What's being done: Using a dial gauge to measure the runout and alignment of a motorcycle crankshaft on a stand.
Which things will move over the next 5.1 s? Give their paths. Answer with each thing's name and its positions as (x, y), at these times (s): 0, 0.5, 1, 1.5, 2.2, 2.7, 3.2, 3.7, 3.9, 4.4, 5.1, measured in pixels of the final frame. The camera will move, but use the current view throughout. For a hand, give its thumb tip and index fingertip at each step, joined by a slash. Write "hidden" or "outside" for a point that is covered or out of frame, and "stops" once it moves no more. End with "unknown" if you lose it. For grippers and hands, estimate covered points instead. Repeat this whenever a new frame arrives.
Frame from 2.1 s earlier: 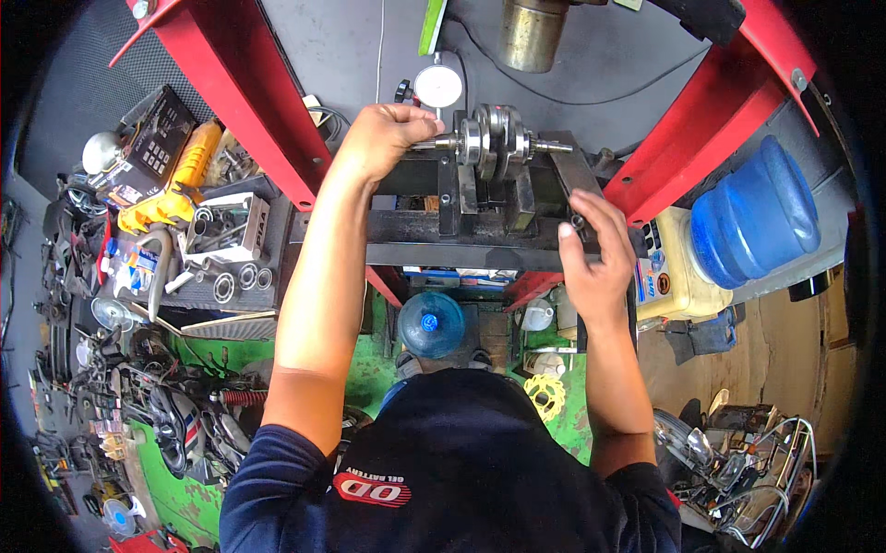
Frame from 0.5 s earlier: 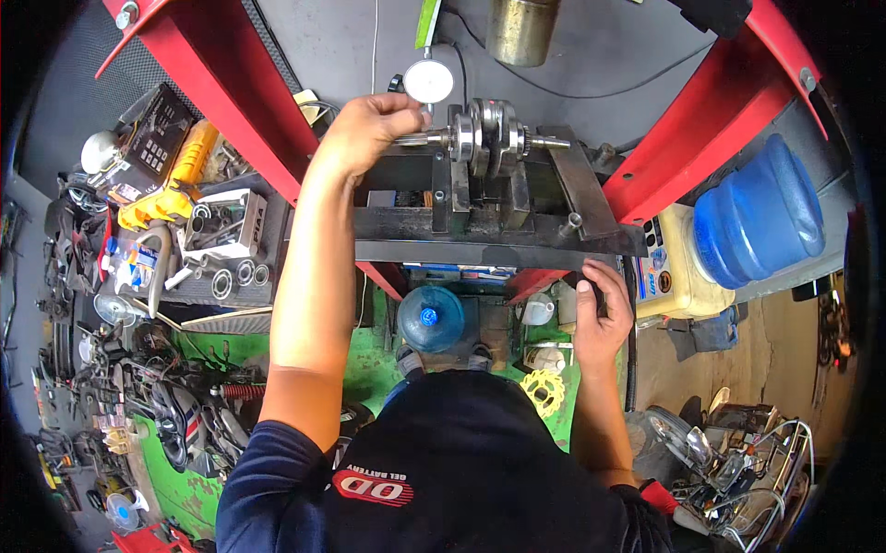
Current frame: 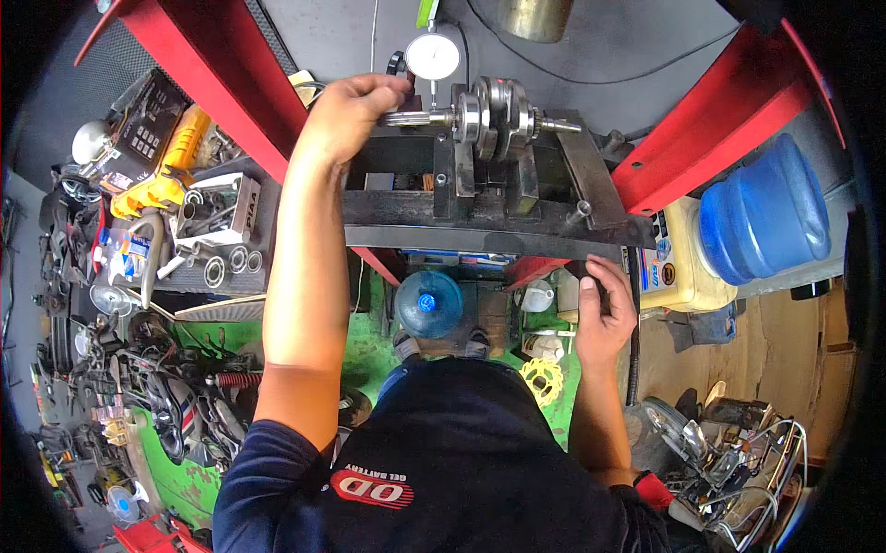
left hand: (395, 93)/(404, 86) (342, 168)/(332, 145) (428, 108)/(420, 65) (427, 95)/(393, 41) (440, 103)/(434, 110) (441, 101)/(435, 104) (434, 100)/(434, 102) (436, 103)/(433, 105) (436, 102)/(433, 104) (429, 109)/(432, 108) (437, 104)/(432, 108)
right hand: (587, 280)/(590, 266) (528, 312)/(531, 299) (514, 312)/(515, 300) (516, 307)/(518, 295) (526, 303)/(526, 289) (530, 298)/(530, 285) stops

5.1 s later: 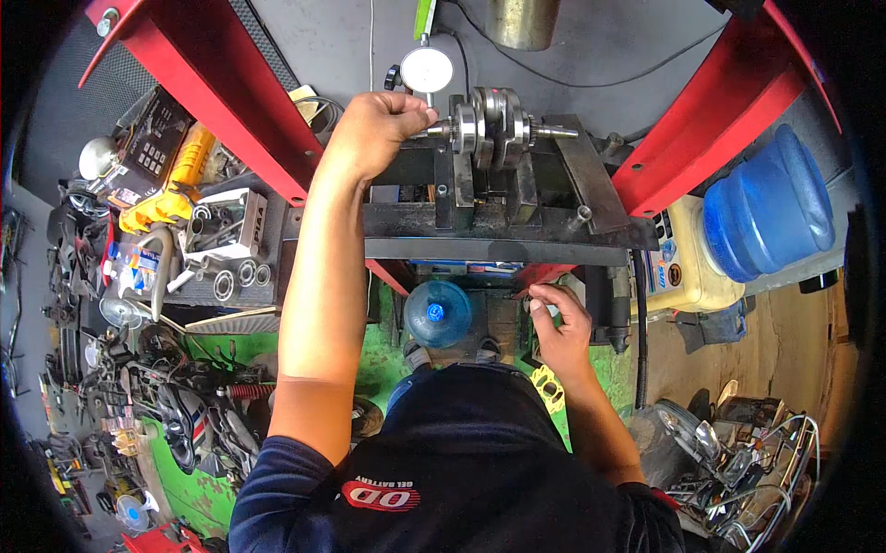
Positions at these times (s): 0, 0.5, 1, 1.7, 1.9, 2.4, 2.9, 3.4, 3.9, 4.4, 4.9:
left hand: (433, 116)/(429, 120) (432, 117)/(430, 118) (429, 113)/(430, 114) (433, 116)/(430, 119) (422, 118)/(424, 117) (433, 116)/(428, 118) (432, 116)/(428, 114) (430, 125)/(429, 121) (419, 109)/(419, 106) (425, 114)/(425, 108) (370, 106)/(375, 101)

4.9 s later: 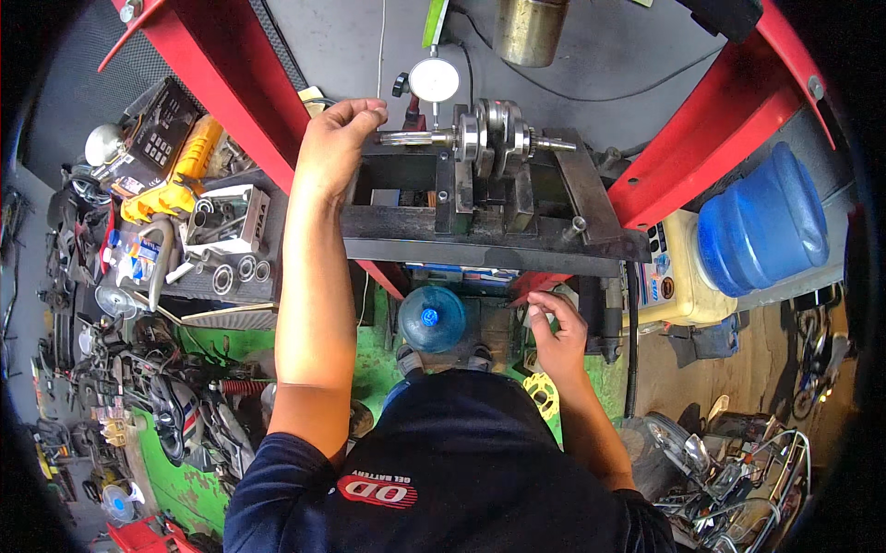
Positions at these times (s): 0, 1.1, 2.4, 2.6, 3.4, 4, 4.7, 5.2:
left hand: (377, 111)/(382, 106) (481, 122)/(495, 101) (473, 134)/(496, 110) (383, 123)/(395, 104) (428, 130)/(431, 127) (428, 131)/(434, 125) (429, 132)/(433, 123) (351, 130)/(348, 106)
right hand: (534, 309)/(534, 295) (460, 268)/(499, 205) (468, 231)/(494, 198) (487, 187)/(511, 178) (502, 128)/(522, 118) (501, 118)/(522, 114) (503, 118)/(521, 89) (502, 122)/(505, 91)

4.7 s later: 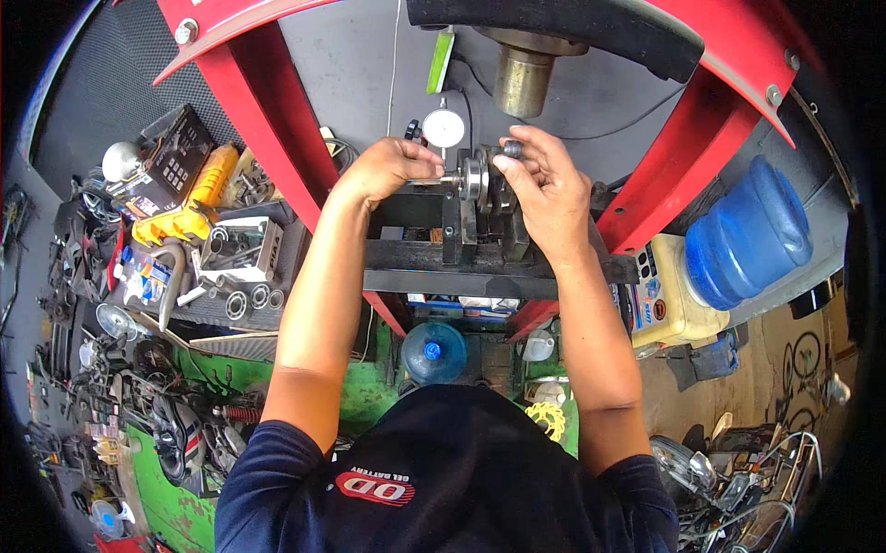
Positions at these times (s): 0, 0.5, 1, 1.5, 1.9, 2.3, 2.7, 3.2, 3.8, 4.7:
left hand: (438, 174)/(440, 166) (371, 170)/(367, 148) (340, 263)/(336, 238) (363, 331)/(370, 325) (372, 348)/(376, 344) (373, 360)/(375, 358) (366, 376)/(366, 375) (361, 391)/(360, 391) (363, 421)/(362, 411) (366, 413)/(365, 406)
right hand: (503, 162)/(518, 136) (502, 165)/(505, 139) (507, 170)/(509, 148) (504, 170)/(508, 150) (504, 175)/(507, 160) (505, 170)/(509, 155) (505, 168)/(509, 156) (511, 159)/(517, 147) (510, 163)/(515, 153) (503, 163)/(508, 151)

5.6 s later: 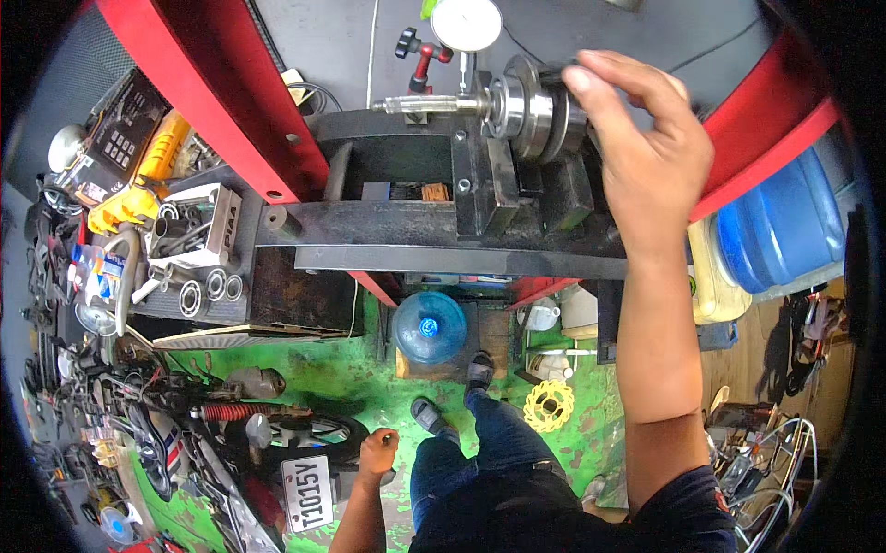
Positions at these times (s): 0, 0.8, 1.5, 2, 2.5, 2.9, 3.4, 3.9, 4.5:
left hand: (395, 436)/(395, 435) (394, 438)/(392, 436) (401, 357)/(401, 344) (378, 327)/(378, 314) (376, 133)/(362, 121) (429, 94)/(421, 95) (446, 108)/(440, 102) stops
right hand: (576, 82)/(585, 68) (562, 77)/(570, 62) (569, 63)/(576, 53) (549, 68)/(553, 57) (563, 64)/(569, 44) (555, 87)/(564, 62) (556, 86)/(559, 50) (550, 83)/(554, 46) (545, 87)/(549, 53)

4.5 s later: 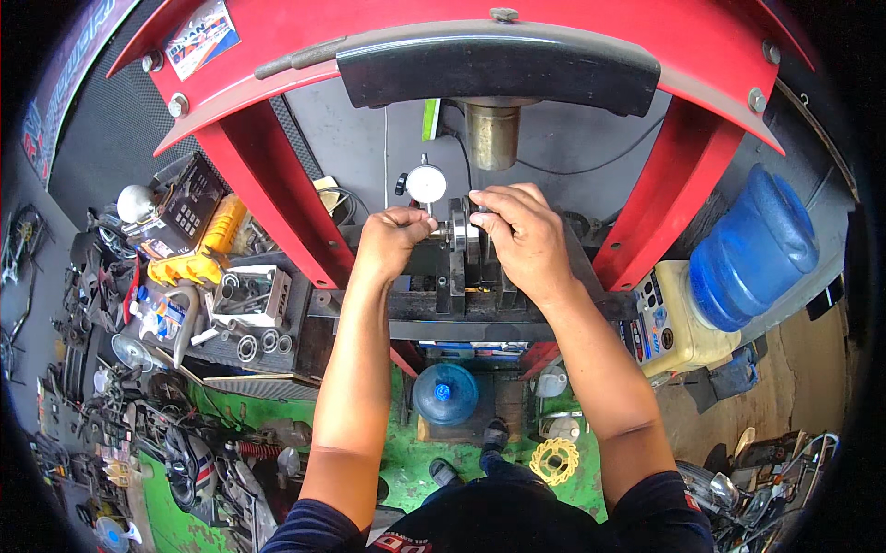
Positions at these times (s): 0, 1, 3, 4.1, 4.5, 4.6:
left hand: (432, 225)/(431, 222) (430, 222)/(430, 219) (430, 222)/(429, 222) (433, 222)/(432, 222) (424, 223)/(425, 217) (402, 223)/(398, 206)

